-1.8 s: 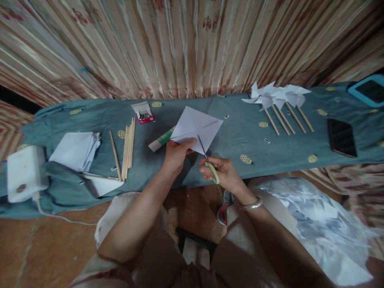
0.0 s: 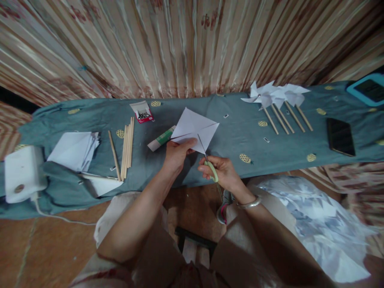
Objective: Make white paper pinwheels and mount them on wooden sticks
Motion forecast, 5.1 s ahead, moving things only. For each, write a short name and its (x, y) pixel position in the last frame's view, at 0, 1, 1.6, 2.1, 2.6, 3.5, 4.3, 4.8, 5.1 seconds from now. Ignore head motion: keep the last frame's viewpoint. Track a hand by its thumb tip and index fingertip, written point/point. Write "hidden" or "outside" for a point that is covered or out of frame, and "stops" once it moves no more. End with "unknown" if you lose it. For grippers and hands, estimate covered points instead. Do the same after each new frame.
white paper square with diagonal cuts: (195, 130) (204, 145) (205, 146) (205, 146) (204, 147) (205, 146) (201, 146) stops
green-handled scissors: (207, 160) (240, 144) (233, 135) (231, 133) (234, 136) stops
green and white glue stick: (163, 138) (163, 138) (163, 138) (163, 138) (163, 138) (163, 138) (165, 137) (194, 151) (205, 154)
white glue stick cap: (153, 146) (153, 146) (153, 146) (153, 146) (153, 146) (153, 146) (155, 145) (184, 159) (192, 164)
left hand: (199, 140)/(193, 137) (199, 150)/(196, 140) (206, 162)/(207, 150) (206, 164)/(207, 151) (206, 164)/(206, 151) (200, 160)/(198, 146) (161, 145)/(157, 136) (193, 155)/(193, 156) (202, 157)/(201, 163)
right hand: (196, 169)/(201, 167) (238, 150)/(246, 141) (234, 143)/(240, 136) (228, 137)/(227, 135) (210, 132)/(211, 130) (212, 148)/(221, 133) (227, 145)/(232, 132) (209, 157)/(206, 151) (205, 152)/(201, 155)

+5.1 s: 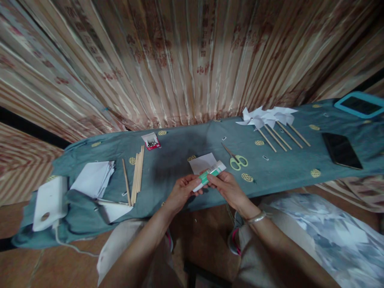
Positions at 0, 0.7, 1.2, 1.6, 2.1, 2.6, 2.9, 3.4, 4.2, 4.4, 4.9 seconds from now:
green and white glue stick: (208, 176) (227, 163) (232, 160) (221, 157) (218, 158) (216, 158) (215, 158) (212, 159) (214, 162) (214, 162) (217, 160)
white glue stick cap: (197, 186) (175, 166) stops
left hand: (205, 180)/(205, 185) (181, 168)/(179, 158) (209, 189)/(211, 175) (210, 191)/(210, 176) stops
right hand: (207, 175)/(204, 177) (225, 163)/(225, 165) (222, 159)/(222, 161) (208, 162)/(213, 165) (207, 164)/(214, 167) (206, 164)/(212, 165) (204, 164)/(211, 166) (203, 166)/(208, 166) (205, 169)/(212, 171) (205, 169)/(212, 171) (208, 168)/(215, 169)

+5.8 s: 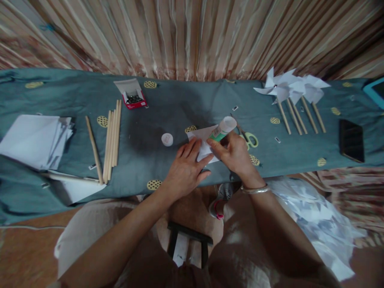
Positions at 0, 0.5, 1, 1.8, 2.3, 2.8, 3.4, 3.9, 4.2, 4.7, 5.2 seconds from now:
green and white glue stick: (221, 131) (217, 132) (216, 136) (220, 136) (222, 133) (216, 133) (219, 136) (261, 127) (256, 130) (224, 137) (218, 139)
white glue stick cap: (167, 139) (167, 139) (167, 139) (167, 139) (167, 139) (167, 139) (167, 139) (167, 139) (166, 138) (188, 139) (192, 142)
left hand: (208, 172)/(212, 155) (208, 173)/(212, 156) (209, 172)/(211, 156) (208, 173)/(212, 155) (208, 172)/(213, 155) (208, 172)/(212, 156) (209, 172)/(212, 155) (200, 160)/(203, 140) (168, 142)/(166, 131) (194, 145)/(187, 139) (197, 148)/(190, 141)
right hand: (208, 140)/(217, 142) (204, 141)/(213, 145) (204, 146)/(213, 147) (208, 145)/(217, 148) (208, 141)/(216, 143) (205, 142)/(213, 143) (207, 146)/(215, 147) (267, 117)/(257, 128) (263, 121)/(251, 127) (232, 137)/(227, 134) (228, 139)/(222, 136)

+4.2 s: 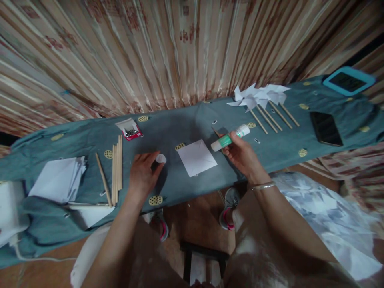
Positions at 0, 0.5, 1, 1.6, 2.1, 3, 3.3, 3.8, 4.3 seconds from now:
white paper square with diagonal cuts: (197, 158) (197, 158) (197, 158) (197, 158) (197, 158) (198, 156) (197, 156) (202, 168) (202, 167)
green and white glue stick: (230, 138) (204, 149) (199, 152) (196, 157) (157, 152) (156, 156) stops
white glue stick cap: (161, 158) (175, 157) (177, 159) (180, 161) (145, 162) (145, 165) stops
left hand: (162, 161)/(160, 153) (179, 161)/(175, 156) (181, 163)/(178, 158) (186, 169)/(179, 155) (157, 159)/(152, 153) (184, 169)/(191, 167) (184, 166)/(188, 166) (200, 184)/(201, 184) (201, 184)/(201, 181)
right hand: (230, 132)/(225, 137) (208, 149)/(206, 147) (205, 151)/(203, 149) (198, 154)/(196, 156) (205, 158)/(203, 157) (217, 167)/(211, 162) (219, 167)/(213, 162) (210, 186)/(206, 182) (206, 180)/(206, 182)

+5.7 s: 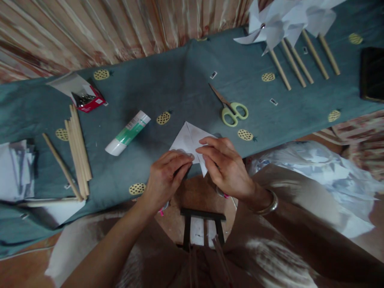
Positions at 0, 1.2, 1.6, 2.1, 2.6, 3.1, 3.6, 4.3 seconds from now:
left hand: (191, 164)/(196, 162) (192, 165)/(196, 162) (192, 166)/(195, 160) (184, 162)/(189, 155) (203, 169)/(203, 163) (193, 169)/(193, 170) (189, 179)/(194, 172) (195, 179)/(201, 172)
right hand: (207, 157)/(194, 154) (206, 157)/(193, 156) (204, 158)/(190, 158) (216, 145)/(204, 130) (218, 151)/(205, 139) (216, 163)/(204, 146) (205, 166)/(200, 169) (202, 161)/(201, 165)

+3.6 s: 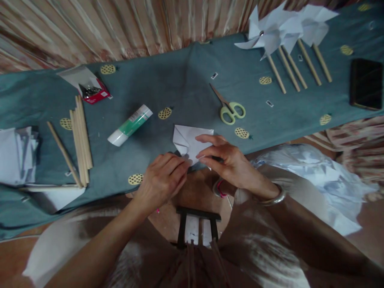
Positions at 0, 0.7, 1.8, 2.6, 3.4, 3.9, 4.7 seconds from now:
left hand: (187, 171)/(191, 165) (193, 171)/(198, 165) (191, 167)/(199, 164) (191, 167)/(200, 164) (190, 169)/(197, 164) (190, 167)/(196, 161) (195, 163)/(194, 159)
right hand: (202, 160)/(197, 162) (200, 155)/(198, 159) (201, 156)/(201, 158) (204, 154)/(192, 153) (196, 159)/(185, 156) (208, 138)/(200, 125) (207, 143)/(200, 138)

